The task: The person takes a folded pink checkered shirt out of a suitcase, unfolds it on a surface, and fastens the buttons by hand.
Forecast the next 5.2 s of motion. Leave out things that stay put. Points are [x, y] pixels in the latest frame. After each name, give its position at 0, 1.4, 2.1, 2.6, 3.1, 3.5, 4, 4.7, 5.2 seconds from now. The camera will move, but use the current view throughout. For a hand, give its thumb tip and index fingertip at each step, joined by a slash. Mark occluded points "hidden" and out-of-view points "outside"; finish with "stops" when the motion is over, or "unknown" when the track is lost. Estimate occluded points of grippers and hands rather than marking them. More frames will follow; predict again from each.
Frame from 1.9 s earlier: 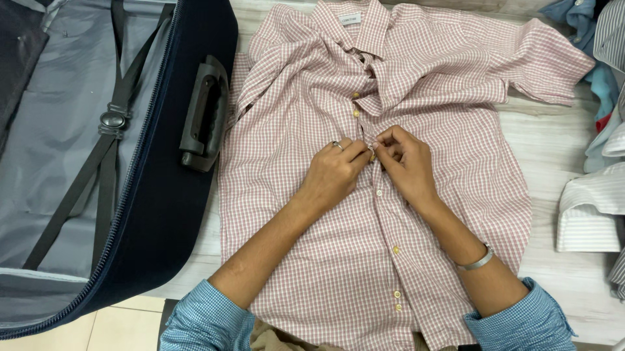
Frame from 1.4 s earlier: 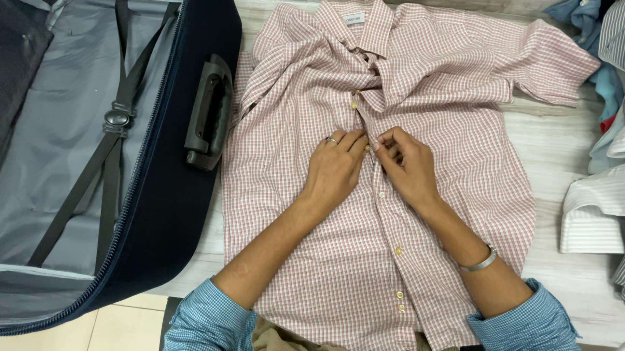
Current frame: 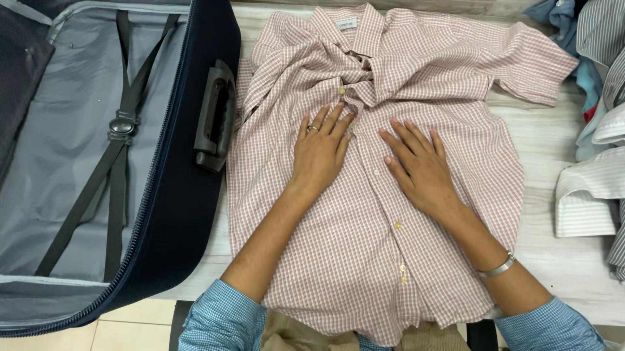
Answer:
pink checkered shirt: [374, 166] [376, 159] [376, 158] [375, 159] [375, 159] [375, 159] [376, 161] [372, 171] [376, 135]
left hand: [348, 135]/[349, 113] [365, 179]/[371, 156] [373, 173]/[372, 155] [370, 170]/[369, 159] [367, 166]/[368, 160] [365, 168]/[366, 162] [367, 169]/[366, 157] [345, 213]/[313, 179] [359, 134]/[320, 108]
right hand: [387, 161]/[383, 134] [382, 166]/[383, 161] [380, 169]/[384, 159] [380, 167]/[384, 159] [379, 168]/[385, 161] [378, 167]/[384, 160] [379, 167]/[381, 158] [423, 173]/[424, 155] [416, 133]/[417, 106]

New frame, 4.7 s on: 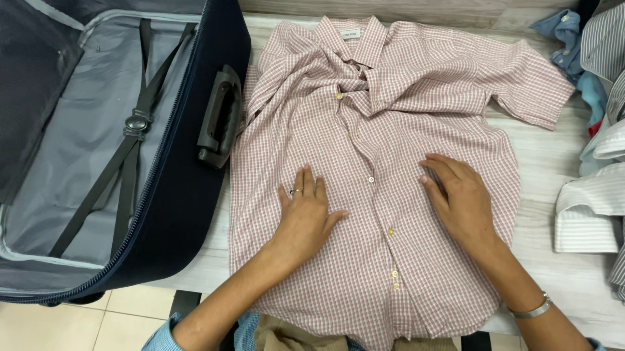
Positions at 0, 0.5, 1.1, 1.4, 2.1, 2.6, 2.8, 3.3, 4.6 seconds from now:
pink checkered shirt: [373, 175] [380, 141] stops
left hand: [346, 215]/[316, 181] [364, 140]/[327, 113] [365, 145]/[367, 130] [366, 163]/[377, 145] [388, 168]/[383, 162] stops
right hand: [423, 179]/[425, 162] [418, 141]/[421, 114] [409, 150]/[414, 142] [381, 179]/[394, 162] [393, 169]/[396, 162] [395, 166]/[396, 161] [394, 166]/[396, 160] [387, 174]/[393, 160] [396, 168]/[395, 159]

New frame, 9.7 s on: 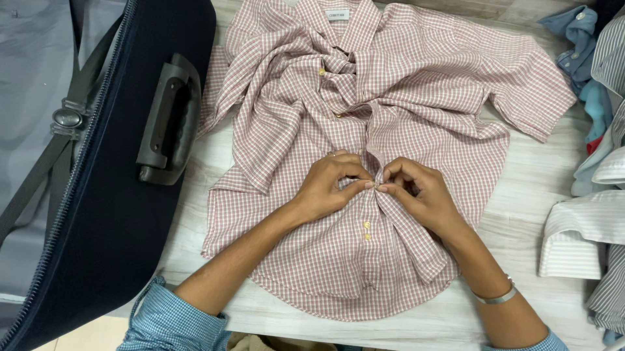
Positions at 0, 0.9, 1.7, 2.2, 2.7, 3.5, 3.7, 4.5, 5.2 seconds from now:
pink checkered shirt: [365, 151] [364, 153] [364, 151] [365, 152] [364, 153] [366, 151] [368, 155] [366, 185] [380, 174]
left hand: [373, 189]/[369, 185] [375, 197]/[363, 182] [366, 186]/[364, 185] [366, 187]/[367, 184] [369, 189]/[368, 186] [338, 152]/[326, 115] [336, 155]/[325, 118] [412, 253]/[371, 236] [333, 54]/[326, 33]
right hand: [379, 190]/[384, 181] [378, 189]/[382, 179] [377, 185]/[382, 185] [380, 183]/[383, 186] [380, 181]/[386, 187] [433, 148]/[450, 126] [419, 164]/[429, 130] [384, 178]/[402, 141] [389, 164]/[398, 144]

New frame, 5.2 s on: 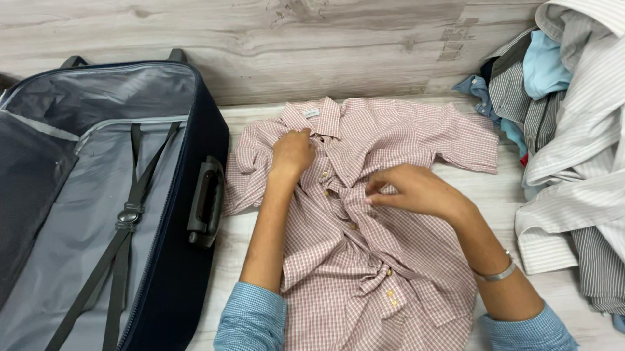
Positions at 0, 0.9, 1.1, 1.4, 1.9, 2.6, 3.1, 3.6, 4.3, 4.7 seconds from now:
pink checkered shirt: [371, 219] [358, 212] [356, 210] [358, 219] [359, 216] [366, 240] [358, 233] [356, 241] [363, 213] [359, 219]
left hand: [315, 144]/[308, 132] [323, 130]/[332, 119] [325, 135]/[338, 122] [335, 129]/[344, 115] [291, 135]/[296, 124] [318, 163]/[308, 124] [286, 108]/[279, 121] [286, 112]/[281, 121] [317, 117]/[309, 120] [295, 105]/[310, 120]
right hand: [369, 202]/[372, 189] [371, 117]/[380, 100] [401, 100]/[398, 86] [385, 168]/[386, 181] [421, 137]/[426, 130] [412, 183]/[421, 173] [429, 162]/[425, 146] [365, 193]/[376, 162] [460, 85]/[467, 64] [421, 127]/[416, 107]

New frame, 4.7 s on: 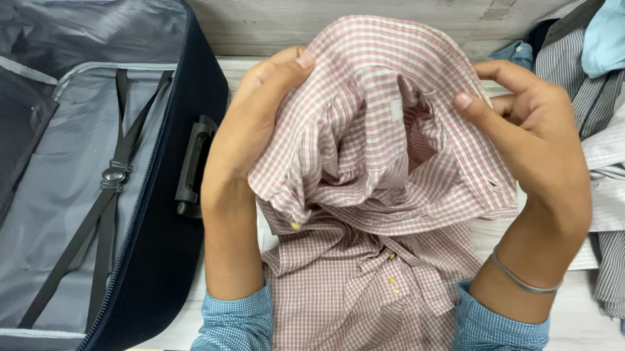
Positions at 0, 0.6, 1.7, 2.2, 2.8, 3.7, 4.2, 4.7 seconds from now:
pink checkered shirt: [371, 205] [376, 196] [402, 197] [396, 191] [327, 171] [409, 103] [419, 90] [367, 115]
left hand: [307, 60]/[325, 81] [348, 75]/[352, 67] [400, 179]/[378, 49] [396, 128]/[385, 51] [278, 64]/[264, 41] [355, 113]/[358, 103] [328, 108]/[340, 99] [323, 79]/[335, 67]
right hand: [459, 101]/[456, 76] [401, 142]/[451, 34] [481, 87]/[488, 64] [446, 129]/[451, 96] [338, 229]/[348, 105] [521, 73]/[546, 42] [489, 90]/[579, 15] [406, 190]/[462, 32]

